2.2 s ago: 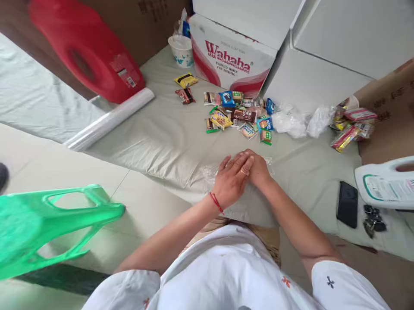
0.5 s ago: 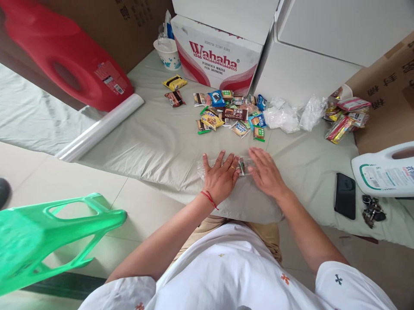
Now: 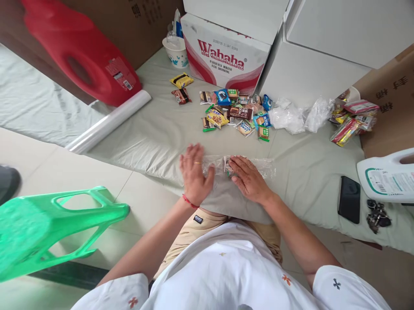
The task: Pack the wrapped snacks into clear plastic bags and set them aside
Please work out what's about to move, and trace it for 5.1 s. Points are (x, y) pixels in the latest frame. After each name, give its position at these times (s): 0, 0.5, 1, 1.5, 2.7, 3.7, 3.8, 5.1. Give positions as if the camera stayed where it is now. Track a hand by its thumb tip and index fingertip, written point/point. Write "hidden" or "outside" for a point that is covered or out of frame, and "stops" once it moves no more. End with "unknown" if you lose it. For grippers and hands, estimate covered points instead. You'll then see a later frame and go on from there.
snack bundle in clear plastic: (228, 165) (225, 167) (224, 168) (237, 168) (246, 167) (230, 163) (231, 163) (232, 173)
left hand: (212, 163)/(204, 147) (214, 163)/(208, 166) (210, 164)/(203, 170) (233, 163)/(237, 167) (237, 173)/(242, 167) (218, 171)/(218, 161) (213, 166)/(214, 157) (236, 173)/(236, 166)
right hand: (232, 178)/(226, 162) (235, 178)/(227, 163) (231, 182)/(224, 168) (233, 176)/(227, 164) (265, 159)/(266, 159) (228, 175)/(223, 163) (232, 176)/(224, 166) (234, 175)/(228, 167)

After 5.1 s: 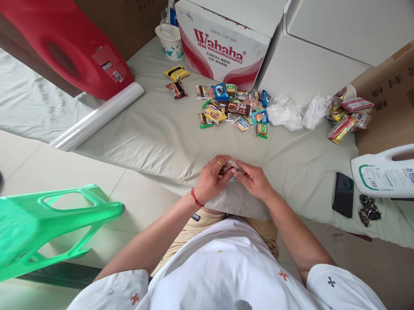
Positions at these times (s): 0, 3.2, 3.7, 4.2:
snack bundle in clear plastic: (231, 171) (360, 120) stops
clear plastic sheet: hidden (290, 104) (244, 159) (239, 166)
left hand: (234, 170)/(235, 164) (248, 298)/(290, 284) (241, 177)/(238, 167) (229, 169)/(226, 171)
right hand: (232, 173)/(226, 164) (290, 94)/(297, 95) (252, 159)/(257, 162) (256, 160)/(258, 167)

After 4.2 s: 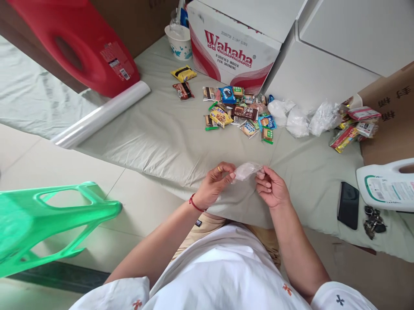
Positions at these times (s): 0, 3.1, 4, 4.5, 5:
clear plastic sheet: (246, 171) (272, 172) (240, 142) (237, 141) (238, 139)
right hand: (264, 167)/(264, 173) (277, 172)/(276, 174) (246, 146)/(243, 147) (254, 142)/(252, 144) (252, 143)/(250, 140)

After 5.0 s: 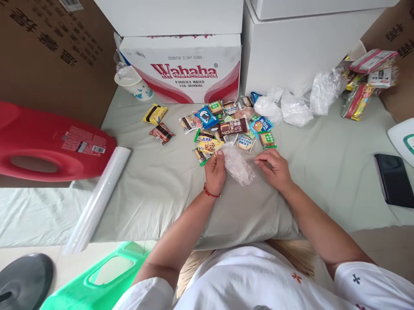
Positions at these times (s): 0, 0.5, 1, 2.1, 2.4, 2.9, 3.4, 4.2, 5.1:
clear plastic sheet: (239, 165) (241, 168) (243, 171) (234, 192) (242, 185) (234, 177) (245, 189) (260, 176) (260, 172)
left hand: (221, 152)/(226, 160) (226, 152)/(226, 165) (226, 152)/(226, 157) (195, 192)/(185, 187) (260, 195)/(246, 185) (230, 178)/(233, 187) (211, 182)/(207, 190) (231, 195)/(231, 176) (230, 165)/(227, 154)
right hand: (256, 162)/(252, 160) (264, 156)/(263, 155) (254, 166)/(251, 161) (264, 159)/(265, 161) (265, 158)/(266, 161) (283, 176)/(264, 194) (290, 184)/(289, 187) (284, 197)/(289, 200) (285, 194)/(290, 197)

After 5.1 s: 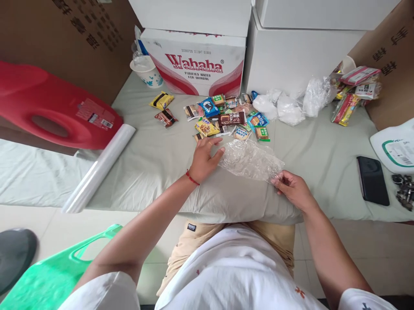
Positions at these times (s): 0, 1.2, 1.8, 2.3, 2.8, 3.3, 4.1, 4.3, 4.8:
clear plastic sheet: (251, 159) (254, 179) (256, 178) (258, 177) (258, 178) (247, 184) (246, 184) stops
white and blue snack packet: (242, 133) (242, 133) (242, 133) (242, 133) (242, 133) (242, 133) (243, 179) stops
white snack packet with dark stripe: (227, 129) (227, 129) (227, 129) (227, 129) (227, 129) (227, 129) (227, 129) (227, 129) (230, 140)
brown cocoa snack packet: (233, 118) (233, 118) (233, 118) (233, 118) (233, 118) (233, 118) (233, 118) (233, 118) (242, 121)
left hand: (224, 149)/(223, 141) (210, 214)/(216, 217) (237, 168)/(234, 167) (235, 153)/(234, 157) (226, 163)/(229, 161) (233, 190)/(223, 169) (232, 192)/(217, 166) (231, 191)/(217, 167) unknown
right hand: (271, 180)/(277, 185) (295, 163)/(298, 163) (224, 210)/(215, 197) (224, 209)/(217, 198) (224, 210)/(216, 199) (243, 148)/(241, 141) (246, 188)/(237, 174) (236, 158)/(234, 149) (231, 134)/(225, 133)

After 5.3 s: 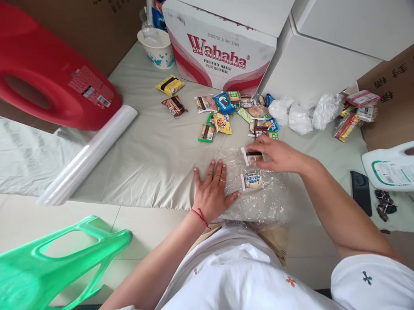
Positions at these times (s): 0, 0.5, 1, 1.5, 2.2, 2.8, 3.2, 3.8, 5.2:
clear plastic sheet: (252, 186) (254, 186) (255, 185) (255, 186) (256, 188) (255, 190) (256, 196) (254, 197) (269, 195)
white snack packet with dark stripe: (252, 155) (252, 180) (254, 179) (254, 179) hidden hidden hidden hidden hidden
white cracker packet with dark stripe: (257, 111) (257, 111) (256, 112) (273, 155) (255, 179) (255, 179) (252, 181) (253, 179) (256, 181)
right hand: (254, 163)/(244, 149) (254, 186)/(247, 168) (255, 123)/(258, 118) (283, 157)/(288, 158) (266, 155)/(261, 156) (248, 156)/(248, 156) (256, 176)/(255, 179) (263, 190)/(250, 189) (280, 171)/(279, 165)

